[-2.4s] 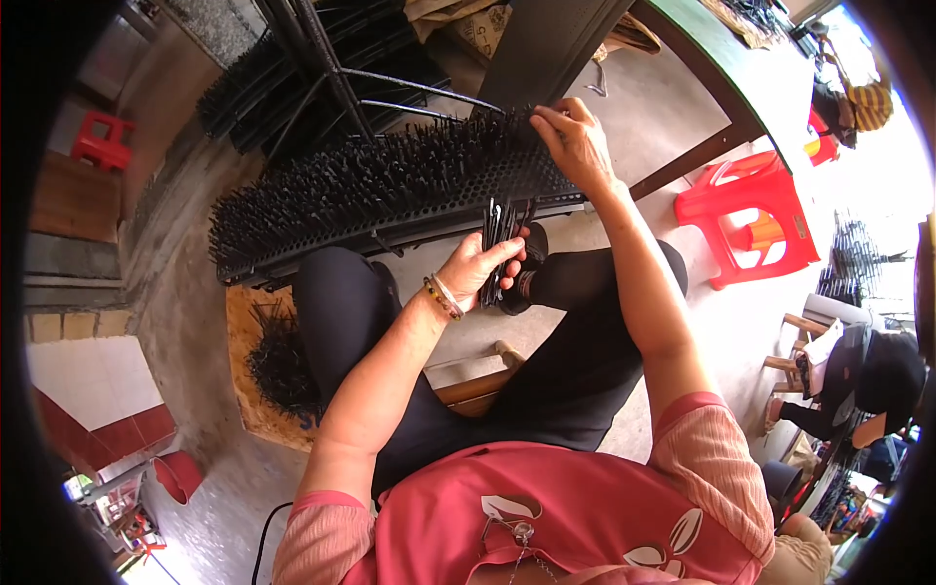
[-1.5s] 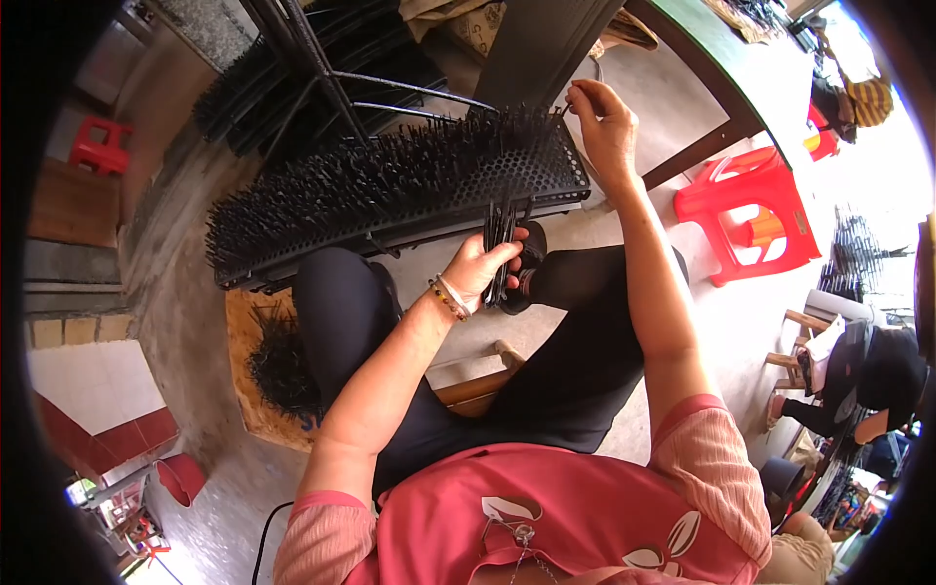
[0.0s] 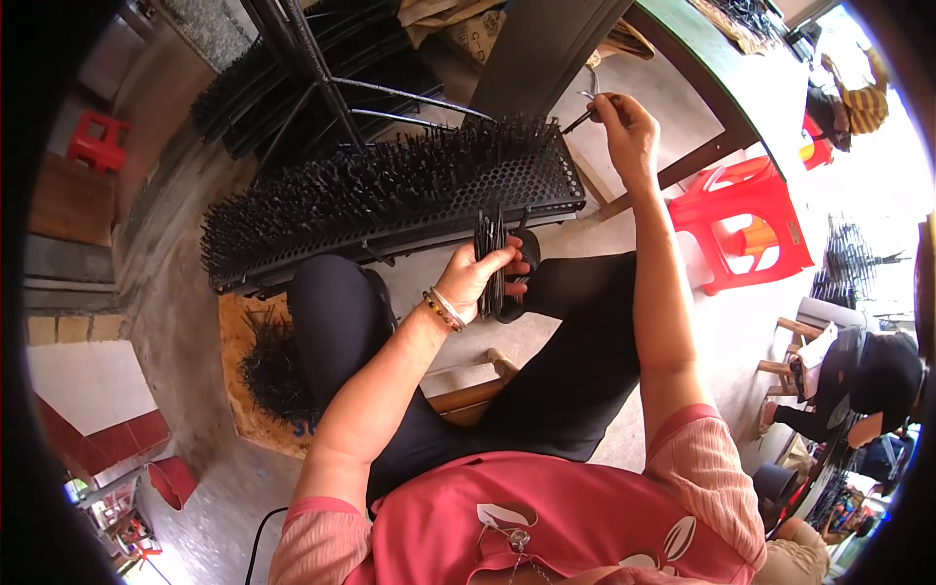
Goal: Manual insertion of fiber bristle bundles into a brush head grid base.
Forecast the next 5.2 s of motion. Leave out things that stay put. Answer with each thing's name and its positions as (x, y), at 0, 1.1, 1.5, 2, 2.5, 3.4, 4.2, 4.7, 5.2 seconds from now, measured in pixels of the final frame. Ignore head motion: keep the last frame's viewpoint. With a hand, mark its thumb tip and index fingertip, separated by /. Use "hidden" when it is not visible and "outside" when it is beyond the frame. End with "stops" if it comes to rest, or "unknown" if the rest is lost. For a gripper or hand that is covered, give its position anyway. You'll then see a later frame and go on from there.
left hand: (511, 250)/(519, 245) (515, 259)/(522, 256) (515, 260)/(521, 256) (519, 261)/(527, 257) (519, 264)/(528, 259) (514, 257)/(523, 249) (498, 234)/(506, 223) (517, 243)/(526, 240) (514, 253)/(524, 247)
right hand: (599, 100)/(594, 103) (573, 110)/(575, 109) (561, 120)/(565, 110) (565, 119)/(567, 100) (561, 118)/(565, 103) (563, 125)/(561, 116) (507, 211)/(510, 206) (581, 110)/(572, 113) (547, 111)/(546, 114)

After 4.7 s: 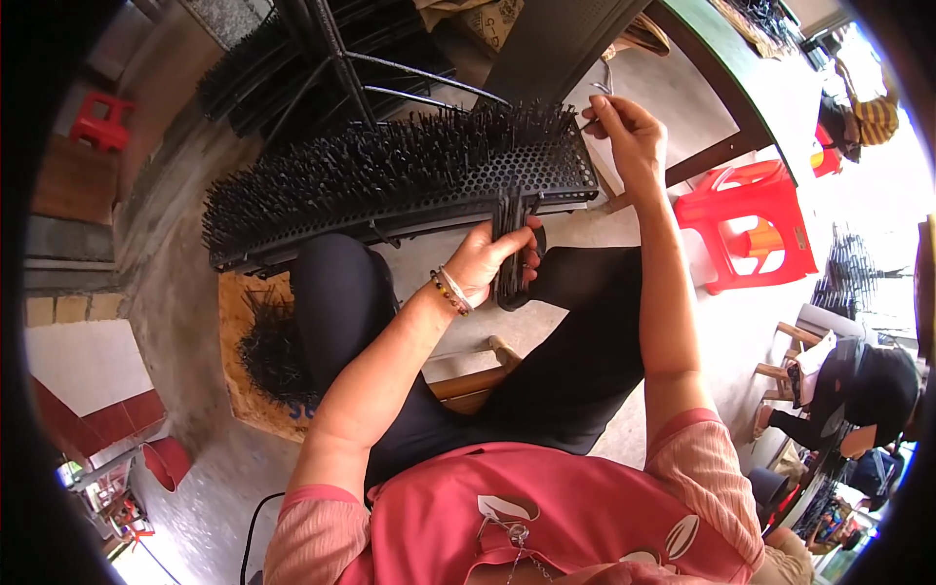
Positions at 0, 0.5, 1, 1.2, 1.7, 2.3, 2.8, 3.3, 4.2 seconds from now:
right hand: (599, 99)/(589, 102) (563, 99)/(562, 102) (540, 109)/(545, 104) (545, 114)/(551, 107) (516, 186)/(519, 193) (586, 97)/(584, 98) (577, 105)/(578, 98) (577, 106)/(576, 98) (561, 116)/(563, 111)

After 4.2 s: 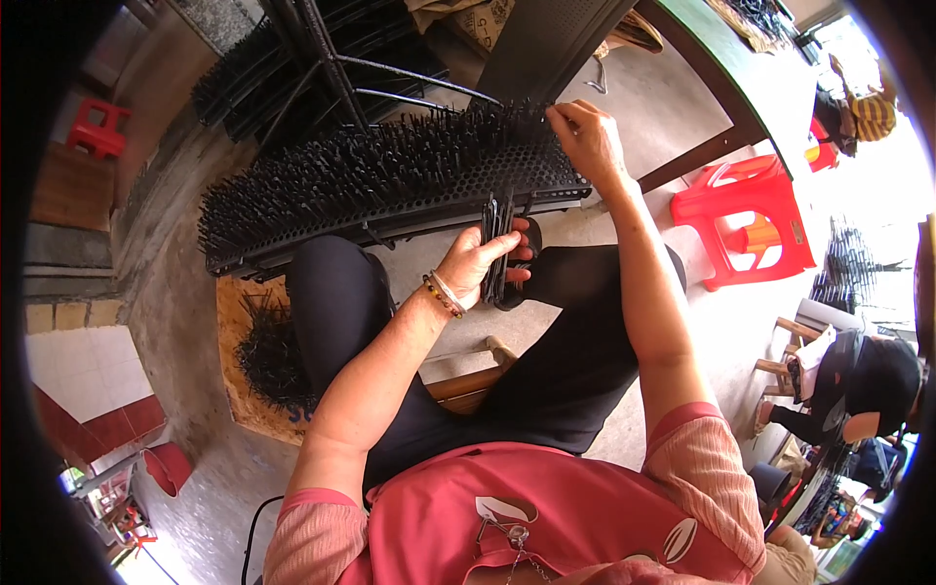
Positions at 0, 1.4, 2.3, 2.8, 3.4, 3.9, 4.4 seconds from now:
right hand: (553, 114)/(556, 109) (577, 110)/(570, 113) (580, 101)/(588, 92) (568, 110)/(573, 99) (558, 111)/(560, 99) (502, 190)/(506, 195) (606, 88)/(602, 89)

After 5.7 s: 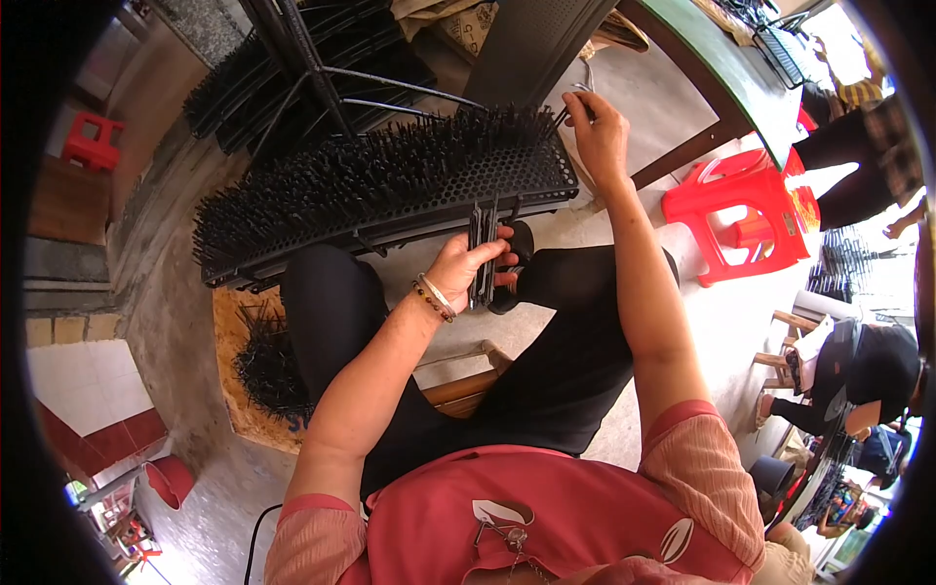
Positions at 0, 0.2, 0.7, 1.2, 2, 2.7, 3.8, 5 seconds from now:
left hand: (503, 244)/(511, 235) (504, 243)/(511, 235) (502, 243)/(512, 235) (501, 230)/(515, 222) (498, 238)/(508, 232) (503, 239)/(513, 226) (499, 227)/(505, 214) (498, 234)/(510, 232)
right hand: (567, 98)/(572, 100) (566, 99)/(571, 97) (557, 107)/(562, 102) (539, 136)/(546, 133) (575, 99)/(579, 89) (549, 116)/(551, 107) (521, 158)/(529, 153) (515, 109)/(513, 101)

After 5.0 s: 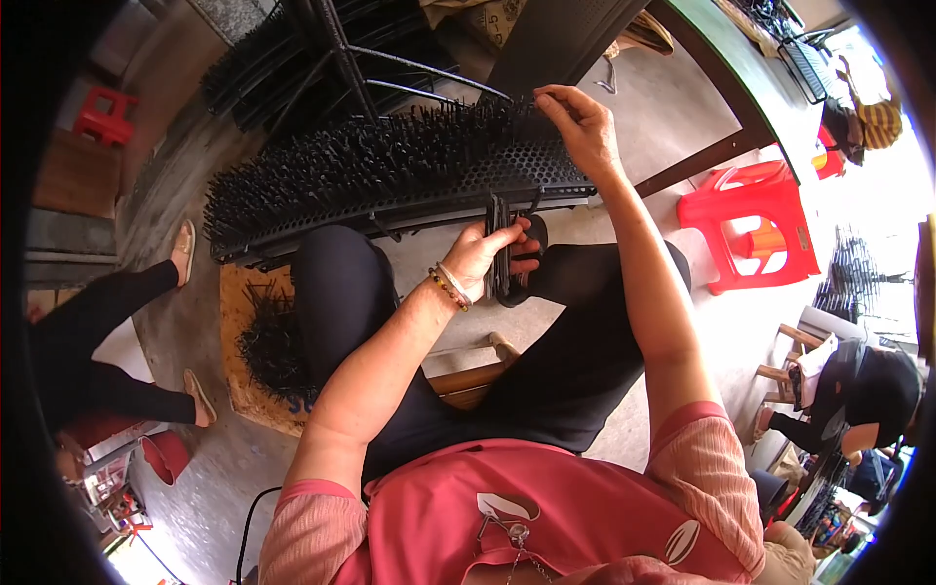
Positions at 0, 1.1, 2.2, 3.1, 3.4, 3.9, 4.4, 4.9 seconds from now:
right hand: (541, 101)/(539, 93) (530, 122)/(528, 110) (508, 184)/(516, 193) (514, 177)/(514, 184) (577, 97)/(570, 95) (559, 99)/(556, 93) (562, 99)/(562, 96) (564, 106)/(564, 101)

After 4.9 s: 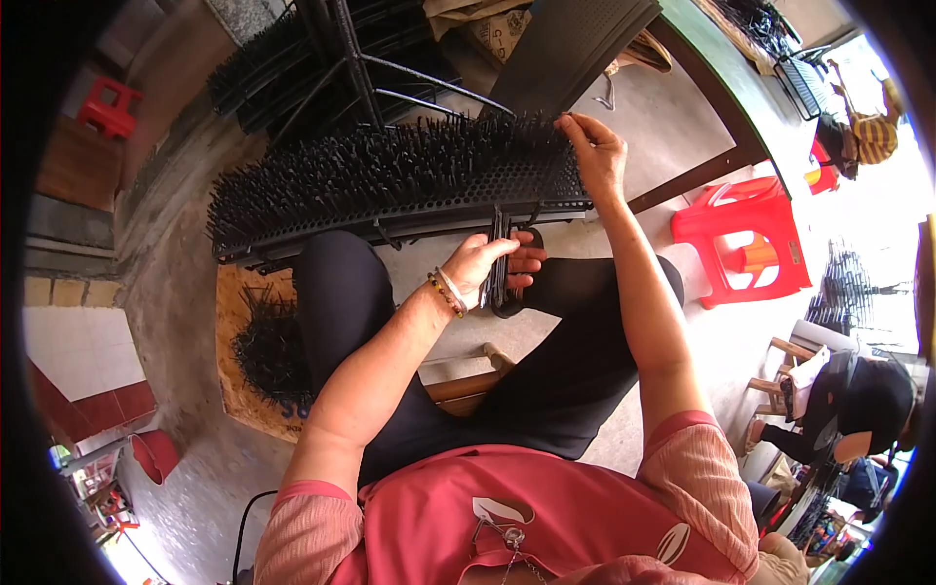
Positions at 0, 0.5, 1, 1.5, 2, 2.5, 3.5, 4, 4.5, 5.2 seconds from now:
left hand: (515, 241)/(530, 239) (514, 242)/(530, 240) (514, 234)/(531, 229) (509, 222)/(524, 216) (503, 217)/(518, 217) (500, 215)/(516, 216) (513, 232)/(529, 233) stops
right hand: (565, 122)/(565, 117) (551, 137)/(549, 119) (551, 135)/(554, 118) (514, 189)/(513, 195) (513, 187)/(511, 191) (556, 129)/(552, 126) (524, 129)/(523, 120) (529, 131)/(530, 121) (532, 129)/(532, 120) (527, 135)/(528, 126)

